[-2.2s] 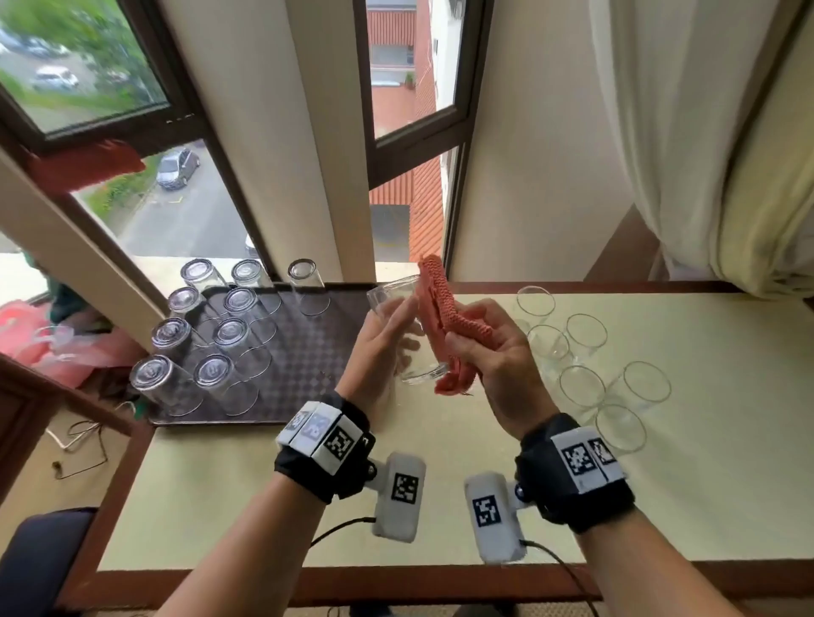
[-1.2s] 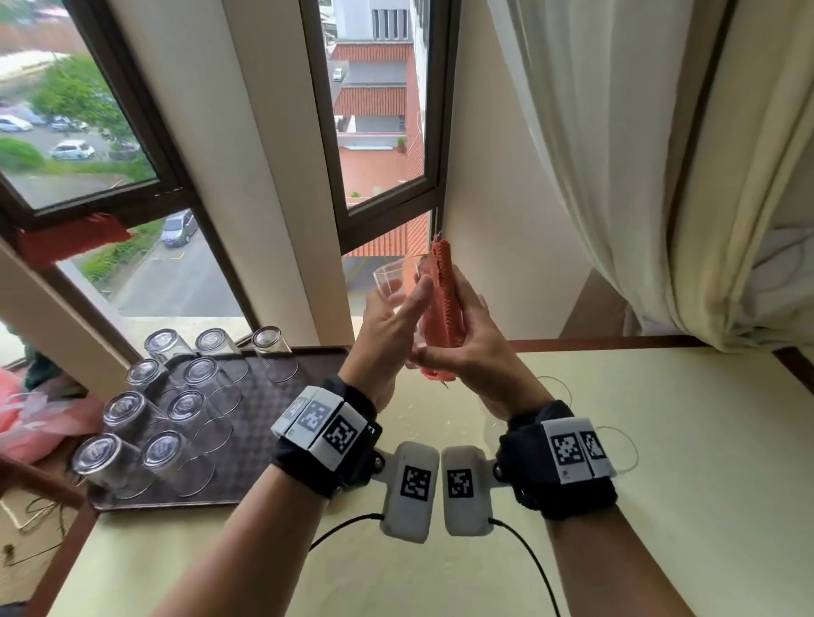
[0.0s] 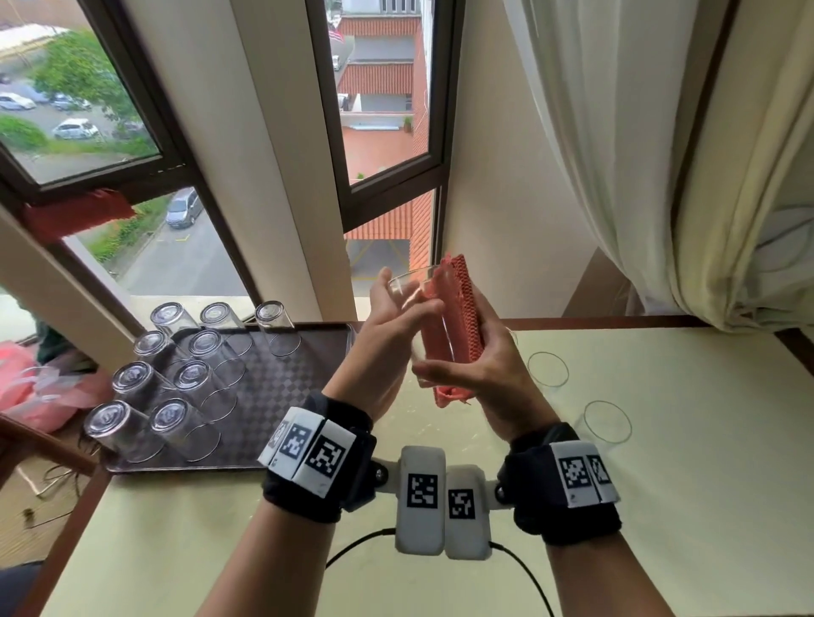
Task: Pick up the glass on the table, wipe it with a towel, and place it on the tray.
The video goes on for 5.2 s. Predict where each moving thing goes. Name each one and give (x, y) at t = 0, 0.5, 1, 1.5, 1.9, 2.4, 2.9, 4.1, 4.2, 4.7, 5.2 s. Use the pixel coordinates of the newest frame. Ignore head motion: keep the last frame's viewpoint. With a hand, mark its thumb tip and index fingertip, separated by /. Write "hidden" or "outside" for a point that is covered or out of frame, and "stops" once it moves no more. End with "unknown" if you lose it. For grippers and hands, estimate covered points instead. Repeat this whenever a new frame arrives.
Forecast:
clear drinking glass: (426, 321) (422, 326) (419, 327) (413, 324) (407, 324) (403, 327) (398, 333) (385, 322) (383, 322) (378, 336) (375, 332)
red-orange towel: (454, 326) (446, 333) (449, 330) (443, 328) (438, 330) (436, 332) (429, 335) (416, 326) (412, 327) (409, 338) (407, 334)
left hand: (447, 308)/(394, 268) (432, 308)/(386, 272) (428, 319)/(382, 276) (429, 325)/(375, 273) (425, 324)/(380, 280) (427, 327)/(361, 283) (424, 330)/(365, 280) (392, 314)/(366, 274) (393, 319)/(352, 269) (410, 329)/(348, 286) (390, 298)/(373, 286)
right hand: (413, 362)/(439, 281) (403, 371)/(437, 282) (405, 369)/(444, 274) (401, 371)/(437, 274) (395, 374)/(428, 278) (391, 376)/(429, 276) (383, 383)/(426, 277) (382, 363)/(399, 274) (369, 365)/(403, 268) (362, 387)/(395, 280) (365, 386)/(389, 277)

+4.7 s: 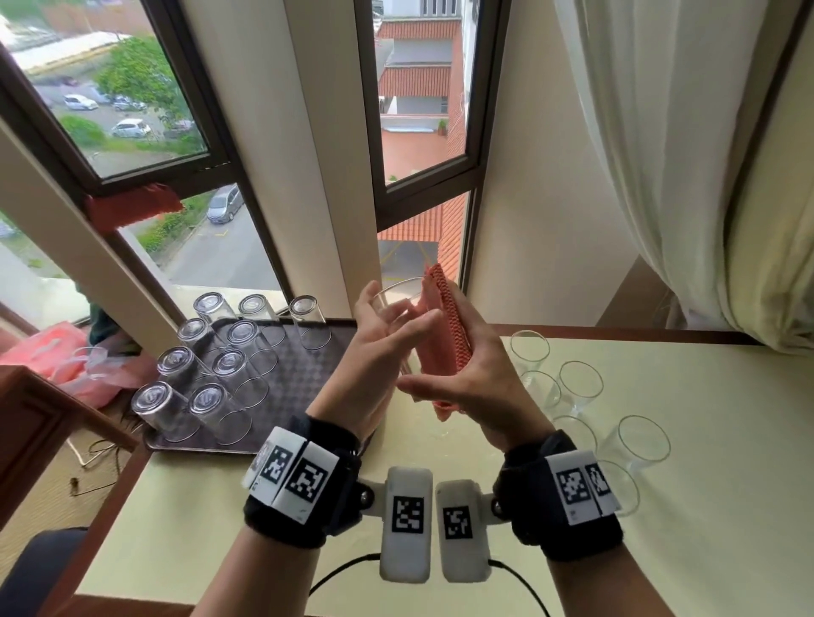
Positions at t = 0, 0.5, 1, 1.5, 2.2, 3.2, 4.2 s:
left hand: (446, 327)/(384, 283) (428, 295)/(409, 283) (425, 300)/(425, 272) (415, 305)/(416, 283) (420, 306)/(427, 289) (413, 319)/(423, 308) (419, 306)/(425, 301)
right hand: (396, 382)/(431, 279) (400, 381)/(426, 275) (411, 372)/(412, 287) (416, 377)/(425, 289) (408, 391)/(413, 296) (410, 377)/(430, 289) (387, 371)/(411, 293)

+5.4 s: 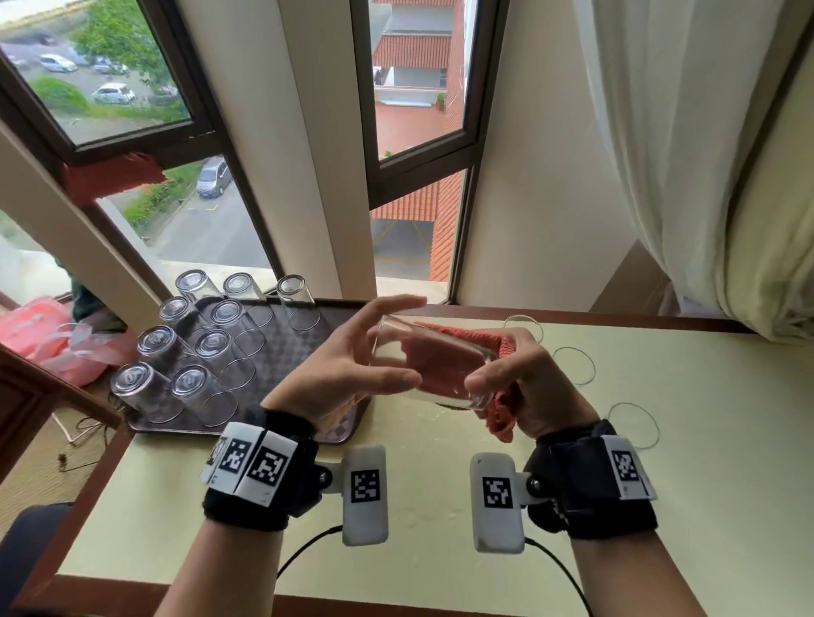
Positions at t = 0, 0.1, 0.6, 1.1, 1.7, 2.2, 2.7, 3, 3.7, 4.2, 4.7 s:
clear drinking glass: (430, 363) (429, 358) (420, 323) (416, 326) (423, 334) (405, 331) (387, 329) (386, 328) (399, 333) (432, 351) (411, 333)
red-orange towel: (471, 363) (471, 358) (465, 301) (461, 298) (454, 302) (448, 304) (435, 307) (433, 310) (436, 337) (461, 336) (441, 342)
left hand: (421, 399)/(424, 310) (421, 393)/(423, 320) (430, 340)/(398, 294) (414, 355)/(390, 291) (422, 359)/(397, 293) (411, 358)/(385, 293) (391, 349)/(369, 297) (392, 350)/(367, 296) (406, 357)/(375, 306) (450, 392)/(427, 322) (429, 346)/(415, 313)
right hand: (476, 400)/(433, 355) (468, 388)/(428, 338) (483, 292)/(455, 275) (498, 292)/(450, 287) (490, 289)/(447, 271) (485, 293)/(442, 274) (467, 299)/(431, 273) (462, 306)/(432, 271) (441, 326)/(423, 305) (433, 352)/(441, 312) (443, 322)/(419, 311)

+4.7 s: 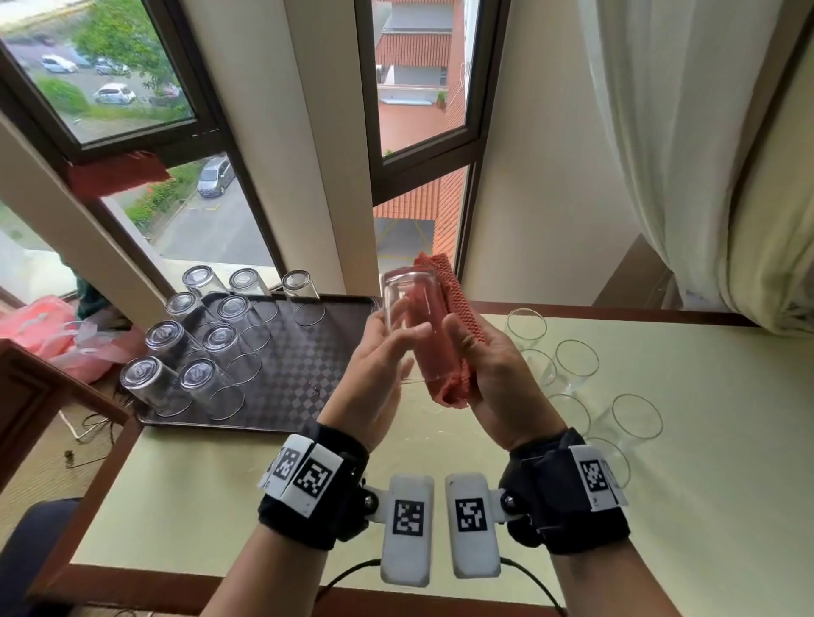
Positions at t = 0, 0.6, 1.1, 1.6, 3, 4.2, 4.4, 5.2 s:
clear drinking glass: (418, 323) (418, 349) (418, 350) (394, 312) (394, 345) (409, 336) (415, 338) (409, 325)
red-orange towel: (448, 331) (458, 345) (463, 342) (464, 306) (411, 351) (428, 340) (434, 340) (429, 326)
left hand: (437, 334)/(421, 305) (425, 360)/(418, 302) (416, 366)/(409, 317) (404, 322)/(385, 295) (398, 340)/(389, 324) (429, 378)/(402, 319) (443, 388)/(399, 314) (432, 360)/(396, 307)
right hand: (450, 311)/(426, 301) (448, 380)/(438, 325) (457, 329)/(440, 319) (458, 327)/(450, 285) (427, 397)/(394, 330) (433, 356)/(427, 328) (429, 362)/(432, 328) (428, 360)/(430, 319)

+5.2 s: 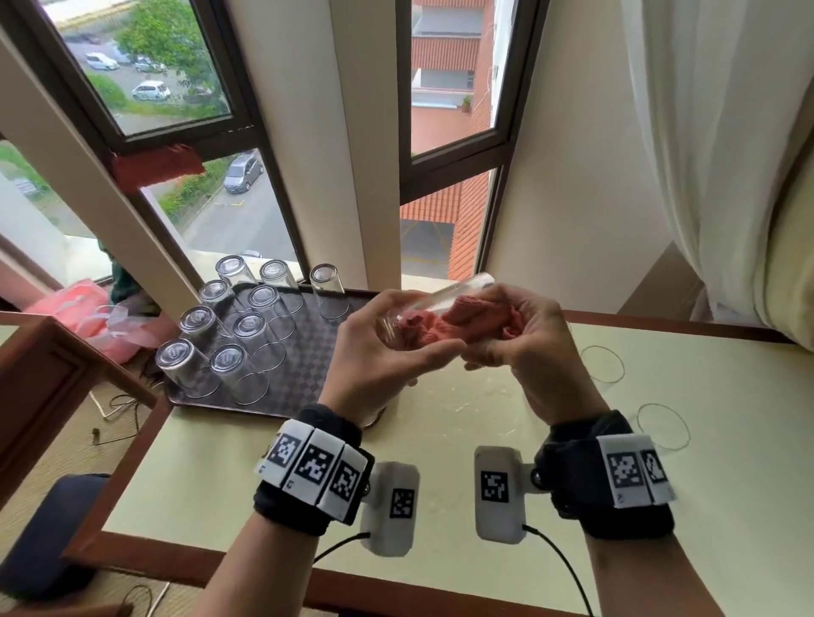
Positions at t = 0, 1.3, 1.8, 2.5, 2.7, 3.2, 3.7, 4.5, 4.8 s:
clear drinking glass: (441, 318) (462, 334) (457, 339) (448, 348) (447, 345) (444, 336) (444, 326) (448, 317) (431, 313)
red-orange towel: (460, 321) (476, 335) (472, 341) (468, 347) (463, 349) (456, 339) (457, 331) (462, 319) (449, 318)
left hand: (464, 353)/(429, 301) (475, 376)/(446, 310) (468, 379)/(444, 315) (458, 369)/(445, 327) (468, 381)/(441, 316) (462, 366)/(436, 306) (444, 339)/(436, 313) (459, 365)/(428, 292) (444, 340)/(420, 295)
right hand: (458, 353)/(461, 314) (477, 352)/(472, 321) (482, 375)/(465, 329) (470, 369)/(467, 345) (469, 363)/(462, 340) (463, 353)/(457, 333) (469, 337)/(463, 326) (462, 343)/(457, 315) (463, 357)/(454, 320)

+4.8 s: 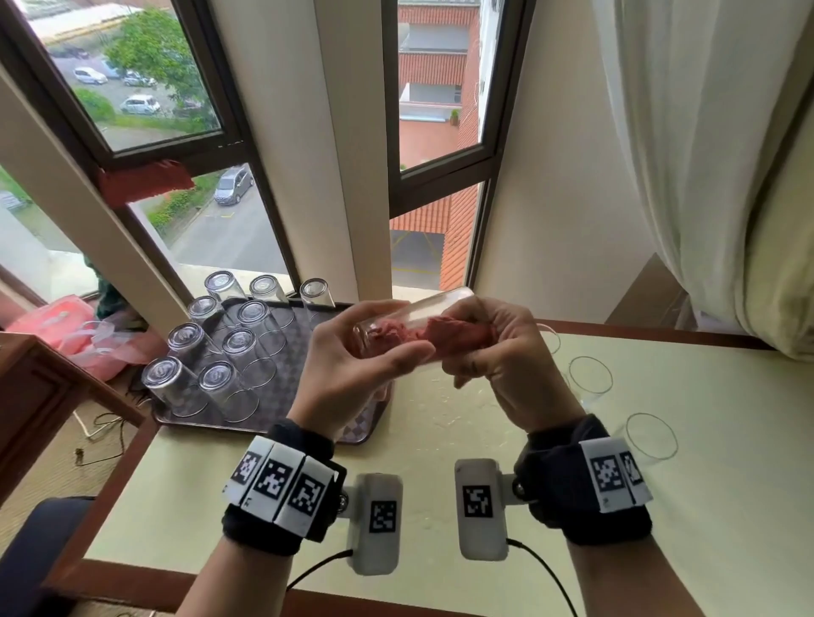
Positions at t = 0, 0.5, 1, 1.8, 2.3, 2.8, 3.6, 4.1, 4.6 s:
clear drinking glass: (420, 329) (412, 327) (412, 340) (437, 334) (424, 333) (427, 323) (394, 351) (368, 355) hidden
red-orange towel: (438, 335) (431, 331) (431, 342) (456, 341) (441, 340) (447, 329) (408, 353) (415, 355) hidden
left hand: (433, 357)/(409, 311) (435, 361)/(403, 309) (418, 360)/(405, 322) (444, 384)/(420, 314) (436, 390)/(414, 323) (445, 372)/(416, 318) (405, 378)/(392, 335) (374, 389)/(367, 325) unknown
right hand: (452, 373)/(442, 336) (436, 356)/(431, 328) (433, 354)/(440, 342) (456, 364)/(461, 339) (441, 362)/(451, 337) (448, 356)/(451, 329) (401, 384)/(407, 354) (427, 375)/(429, 349) unknown

